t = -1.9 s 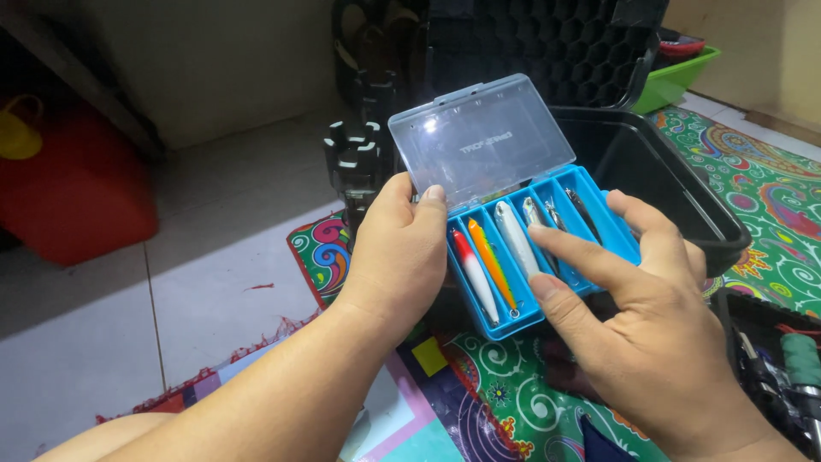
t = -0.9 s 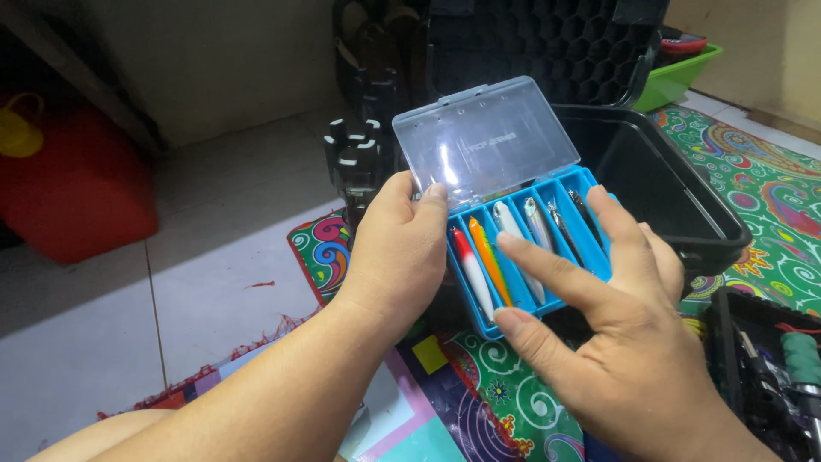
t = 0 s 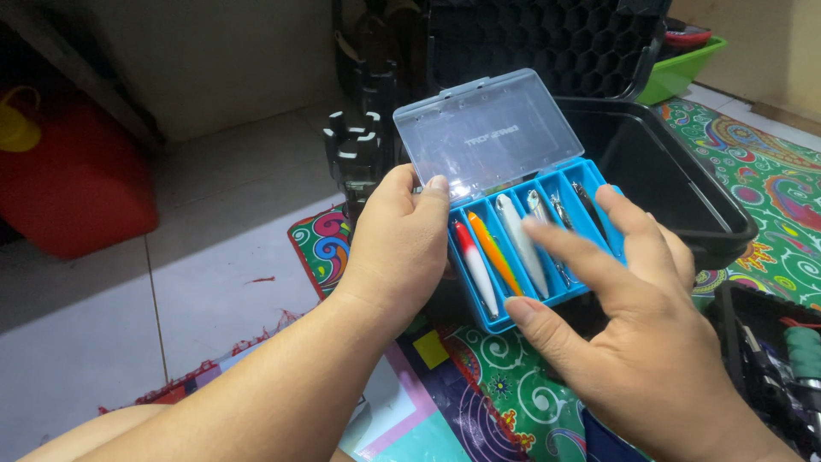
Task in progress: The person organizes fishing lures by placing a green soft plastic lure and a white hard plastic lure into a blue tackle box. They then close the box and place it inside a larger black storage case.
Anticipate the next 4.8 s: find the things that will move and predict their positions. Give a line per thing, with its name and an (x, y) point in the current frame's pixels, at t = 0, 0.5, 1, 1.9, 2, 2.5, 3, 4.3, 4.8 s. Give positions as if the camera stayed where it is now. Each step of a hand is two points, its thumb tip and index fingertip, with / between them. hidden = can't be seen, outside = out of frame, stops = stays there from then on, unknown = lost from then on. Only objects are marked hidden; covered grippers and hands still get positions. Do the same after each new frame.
blue tackle box with clear lid: (539, 239) (537, 240) (542, 242) (543, 245) (543, 245) (547, 242) (556, 242) (562, 238) (565, 239)
left hand: (436, 180)/(445, 180) (435, 184)/(444, 180) (439, 180)/(445, 175) (461, 236)/(440, 170) (461, 234)/(436, 169) (477, 248)/(448, 156) (495, 248)/(442, 145) (466, 204)/(505, 194) (502, 251)/(504, 203)
right hand: (522, 312)/(536, 240) (523, 311)/(526, 252) (586, 272)/(633, 196) (627, 244)/(574, 276) (626, 244)/(572, 273) (630, 239)/(579, 271) (637, 241)/(590, 271) (710, 216)/(586, 239) (610, 254)/(560, 253)

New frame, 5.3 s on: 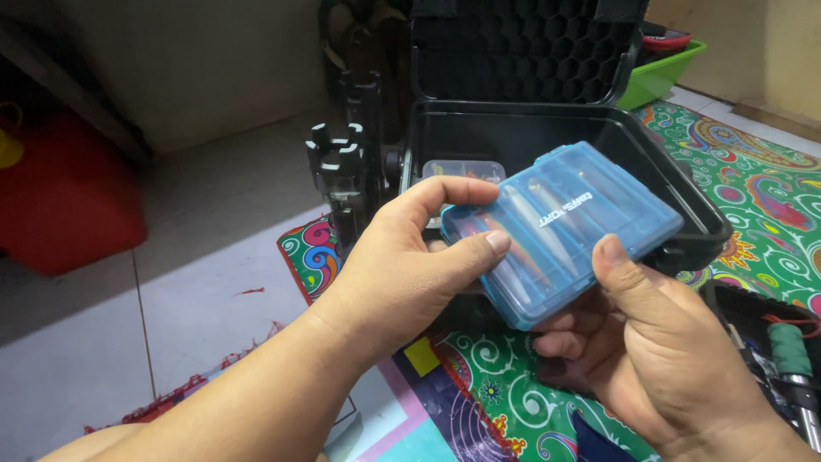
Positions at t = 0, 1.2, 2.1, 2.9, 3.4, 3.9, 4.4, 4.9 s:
blue tackle box with clear lid: (561, 234) hidden (775, 343) hidden hidden hidden hidden hidden
left hand: (495, 247)/(493, 200) (447, 262)/(449, 224) (456, 252)/(458, 223) (477, 274)/(482, 235) (475, 281)/(480, 233) (473, 279)/(479, 231) (477, 286)/(480, 239) (475, 290)/(479, 238)

